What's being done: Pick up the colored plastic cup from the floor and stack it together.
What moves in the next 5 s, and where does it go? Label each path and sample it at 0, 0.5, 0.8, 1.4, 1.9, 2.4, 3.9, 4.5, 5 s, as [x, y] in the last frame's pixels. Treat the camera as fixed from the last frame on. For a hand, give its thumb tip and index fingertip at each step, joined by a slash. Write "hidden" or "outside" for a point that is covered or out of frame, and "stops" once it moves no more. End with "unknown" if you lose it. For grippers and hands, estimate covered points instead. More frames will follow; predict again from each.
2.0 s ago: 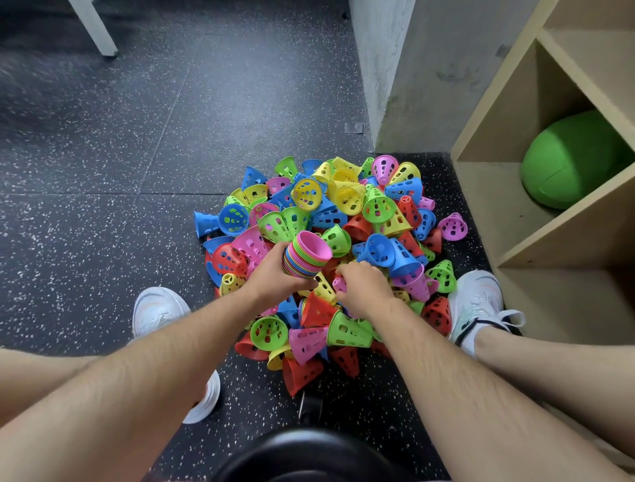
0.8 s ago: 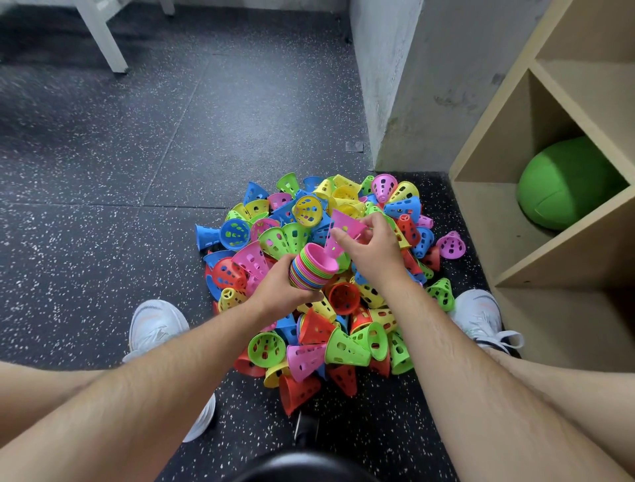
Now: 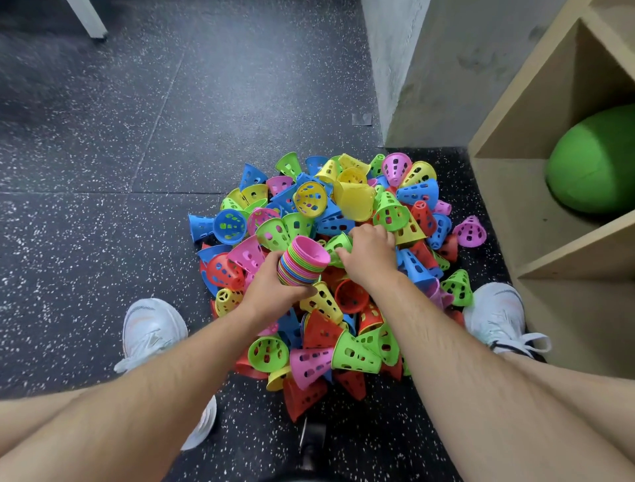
stack of nested colored cups: [302, 262] [295, 263] [293, 262] [286, 267] [286, 269] [297, 271] [302, 282] [320, 287] [324, 286]
green perforated cup: [338, 247] [329, 218] [304, 246] [293, 257] [293, 259] hidden hidden hidden hidden
yellow perforated cup: [321, 301] [321, 301] [321, 301] [310, 299] [334, 284] [323, 242] hidden hidden hidden
red perforated cup: [351, 296] [351, 296] [351, 296] [351, 296] [351, 296] [351, 296] [317, 265] [334, 276] [337, 274]
blue perforated cup: [389, 265] [389, 265] [389, 265] [389, 265] [389, 265] hidden hidden [373, 296] [369, 287]
left hand: [316, 290]/[294, 258] [310, 291]/[288, 258] [310, 292]/[288, 258] [297, 299]/[277, 265] [296, 299]/[278, 268] [309, 304]/[291, 268] [311, 316]/[294, 277] [327, 324]/[310, 279] [328, 321]/[313, 280]
right hand: [338, 243]/[354, 234] [348, 218]/[348, 220] [322, 243]/[318, 243] [310, 287]/[304, 275] [335, 261]/[335, 265] [343, 234]/[340, 235] [335, 271]/[327, 259] [357, 301]/[377, 300] [378, 279]/[376, 288]

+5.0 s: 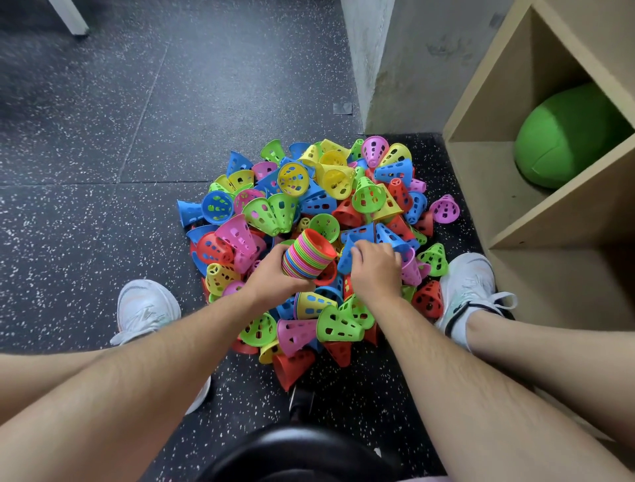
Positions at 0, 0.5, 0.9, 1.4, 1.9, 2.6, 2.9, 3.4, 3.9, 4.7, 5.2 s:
stack of nested colored cups: [308, 255] [297, 253] [292, 254] [294, 256] [295, 256] [281, 259] [279, 258] [279, 258] [277, 258] [283, 264] [283, 265]
blue perforated cup: [349, 256] [306, 240] [303, 243] [305, 245] [305, 244] hidden hidden hidden hidden hidden hidden
green perforated cup: [337, 325] [337, 325] [339, 330] [331, 289] [326, 228] [294, 243] [293, 242] [293, 242] [290, 243] hidden hidden
pink perforated cup: [295, 335] [295, 335] [295, 335] [295, 335] [295, 335] [282, 346] [280, 347] [336, 262] [305, 224] [293, 253] [294, 254]
left hand: [312, 287]/[298, 252] [308, 286]/[290, 253] [295, 287]/[281, 255] [298, 290]/[283, 255] [299, 290]/[284, 255] [286, 294]/[269, 260] [284, 294]/[267, 260] [284, 292]/[267, 258] [283, 293]/[266, 260] [287, 299]/[270, 263] [287, 299]/[271, 264]
right hand: [357, 247]/[356, 256] [318, 236]/[312, 228] [318, 317]/[314, 290] [320, 301]/[329, 273] [322, 221]/[335, 213] [283, 367]/[274, 323] [286, 364]/[285, 330] [312, 263]/[339, 231] [303, 213]/[328, 199] [307, 322]/[330, 327] [313, 316]/[326, 323]

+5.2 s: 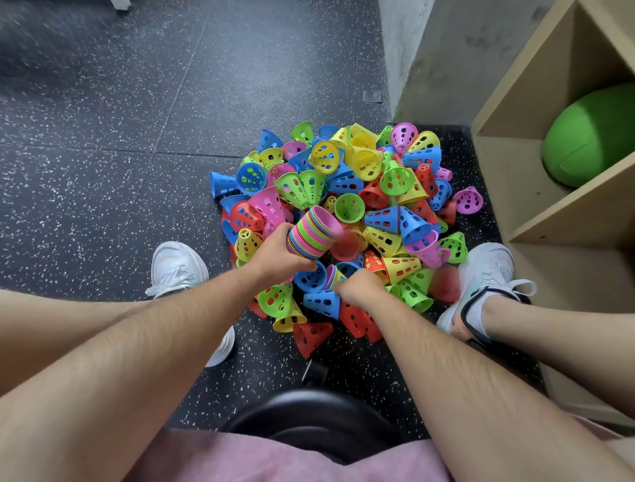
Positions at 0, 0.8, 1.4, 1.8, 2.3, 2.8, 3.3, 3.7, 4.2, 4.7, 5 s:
blue perforated cup: [322, 303] [323, 216] [322, 218] [323, 217] hidden hidden hidden hidden hidden hidden hidden
red perforated cup: [352, 319] [352, 319] [314, 315] [337, 274] [342, 224] [319, 229] [319, 234] [325, 229] hidden hidden hidden
red perforated cup: [311, 338] [311, 338] [311, 338] [311, 338] [311, 338] [311, 338] [311, 320] [364, 222] [329, 232] stops
red perforated cup: [339, 338] [339, 338] [339, 338] [339, 338] [339, 338] [339, 338] [339, 338] [339, 338] [339, 338] [329, 332] [352, 277]
left hand: [315, 266]/[301, 233] [313, 264]/[298, 231] [310, 264]/[295, 233] [311, 265]/[296, 234] [315, 273]/[304, 238] [308, 269]/[296, 236] [309, 271]/[296, 237] [311, 273]/[297, 238] [307, 277]/[296, 242] stops
right hand: [336, 286]/[348, 294] [340, 222]/[334, 220] [324, 310]/[315, 313] [322, 283]/[347, 277] [331, 220]/[344, 211] [321, 313]/[323, 314] [308, 317]/[313, 310] [383, 228]/[376, 234] [350, 252]/[345, 246] [342, 339]/[330, 339] [332, 278]/[355, 267]

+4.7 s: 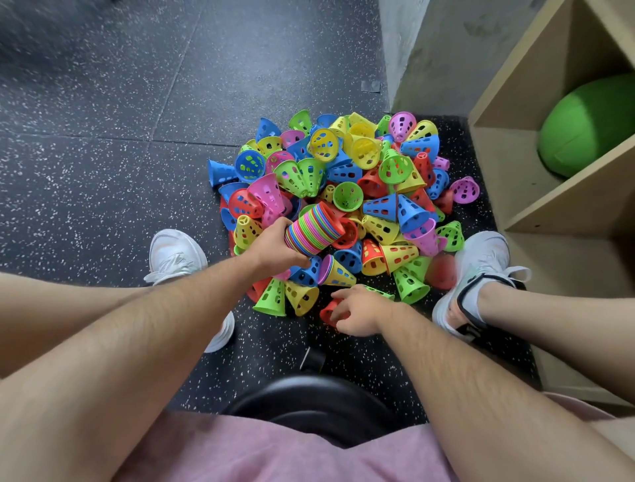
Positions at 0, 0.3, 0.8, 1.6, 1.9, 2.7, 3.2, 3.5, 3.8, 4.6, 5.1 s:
stack of nested colored cups: [313, 230] [312, 230] [319, 233] [335, 253] [327, 243] [325, 203] [307, 136] [266, 123] [251, 134] [233, 154] [239, 149]
red perforated cup: [330, 313] [354, 255] [346, 212] [360, 242] [352, 231] hidden hidden hidden hidden hidden hidden
green perforated cup: [375, 292] [375, 292] [375, 292] [372, 298] [373, 256] [344, 186] [342, 60] [290, 55] [271, 78] [237, 114] [244, 107]
green perforated cup: [290, 178] [290, 178] [290, 178] [290, 178] [290, 178] [290, 178] [290, 178] [290, 178] [290, 178] [279, 172] [287, 117]
left hand: [309, 264]/[297, 229] [309, 265]/[298, 229] [315, 267]/[305, 231] [326, 287]/[320, 251] [322, 276]/[312, 240] [323, 242]/[310, 205] [304, 179]/[300, 140] [264, 159]/[256, 127] [256, 168]/[246, 137] [238, 188]/[226, 159] [245, 183]/[233, 153]
right hand: [342, 324]/[329, 324] [331, 263]/[355, 253] [345, 205]/[345, 208] [391, 300]/[397, 305] [394, 241]/[395, 250] [351, 191]/[355, 182] [327, 115]/[333, 96] [287, 99]/[290, 85] [269, 111]/[274, 99] [276, 172]/[274, 154] [293, 106]/[292, 108]

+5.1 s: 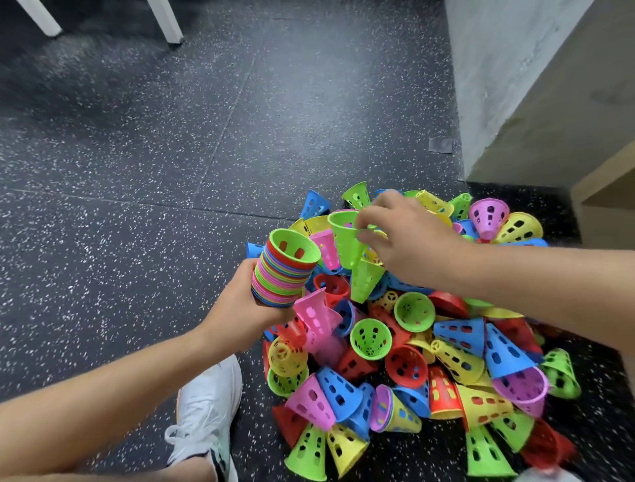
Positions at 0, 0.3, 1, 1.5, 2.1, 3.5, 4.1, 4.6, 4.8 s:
stack of nested colored cups: [283, 269] [284, 277] [263, 300] [269, 301] [262, 305] [233, 309] [245, 320] [257, 322] [255, 316]
green perforated cup: [347, 237] [318, 231] [273, 278] [279, 278] [263, 281] hidden hidden hidden hidden
pink perforated cup: [317, 312] [317, 312] [315, 313] [311, 270] [282, 269] [239, 285] [255, 297] hidden hidden
red perforated cup: [293, 333] [293, 333] [293, 333] [293, 333] [293, 333] [280, 330] [302, 276] [258, 309] [264, 298]
left hand: [287, 315]/[275, 276] [290, 325]/[277, 283] [268, 349]/[253, 306] [277, 349]/[259, 308] [271, 356]/[256, 308] [249, 357]/[229, 323] [265, 361]/[243, 312] [273, 365]/[252, 314] [270, 354]/[249, 309]
right hand: [358, 232]/[356, 229] [340, 233]/[335, 231] [324, 300]/[313, 289] [312, 262]/[316, 263] [290, 277]/[299, 273] [288, 329]/[270, 302] [313, 277]/[327, 278] [276, 345]/[259, 291] [288, 309]/[275, 277]

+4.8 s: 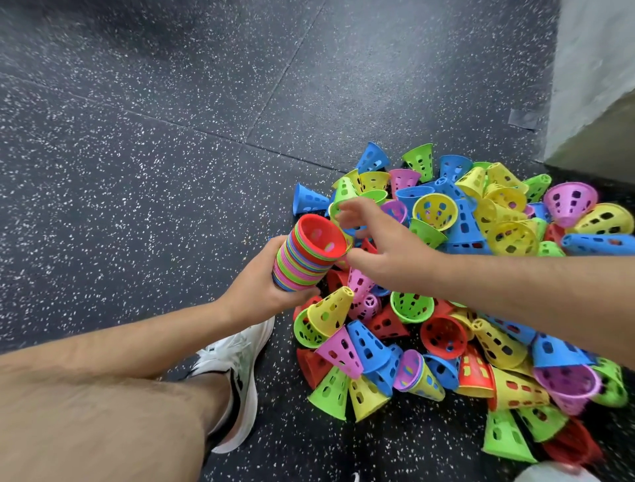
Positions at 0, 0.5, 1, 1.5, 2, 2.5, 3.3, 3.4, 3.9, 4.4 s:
stack of nested colored cups: [307, 253] [299, 254] [310, 250] [337, 255] [320, 240] [311, 261] [300, 271] [298, 272] [290, 287] [288, 290]
red perforated cup: [320, 237] [313, 238] [324, 232] [349, 237] hidden hidden hidden hidden hidden hidden
yellow perforated cup: [330, 311] [326, 316] [408, 233] [392, 210] [332, 218] [326, 244] hidden hidden hidden hidden
pink perforated cup: [360, 283] [360, 283] [360, 283] [360, 283] [360, 283] [364, 281] [313, 254] [312, 256] [298, 269] [294, 272]
green perforated cup: [310, 330] [310, 330] [310, 330] [310, 330] [310, 330] [310, 330] [310, 330] [310, 330] [313, 325] [332, 296]
left hand: [315, 293]/[301, 246] [309, 292]/[295, 247] [320, 287]/[306, 244] [350, 292]/[334, 241] [331, 278]/[314, 236] [322, 300]/[308, 255] [310, 309]/[296, 266] [309, 311]/[294, 267] [298, 324]/[285, 288] [296, 327]/[283, 288]
right hand: [347, 250]/[337, 216] [336, 327]/[317, 292] [393, 252]/[370, 187] [366, 227]/[394, 210] [409, 222]/[401, 225] [362, 270]/[373, 263] [324, 269]/[325, 256] [334, 263]/[337, 247] [300, 340]/[319, 314] [322, 308]/[335, 277]

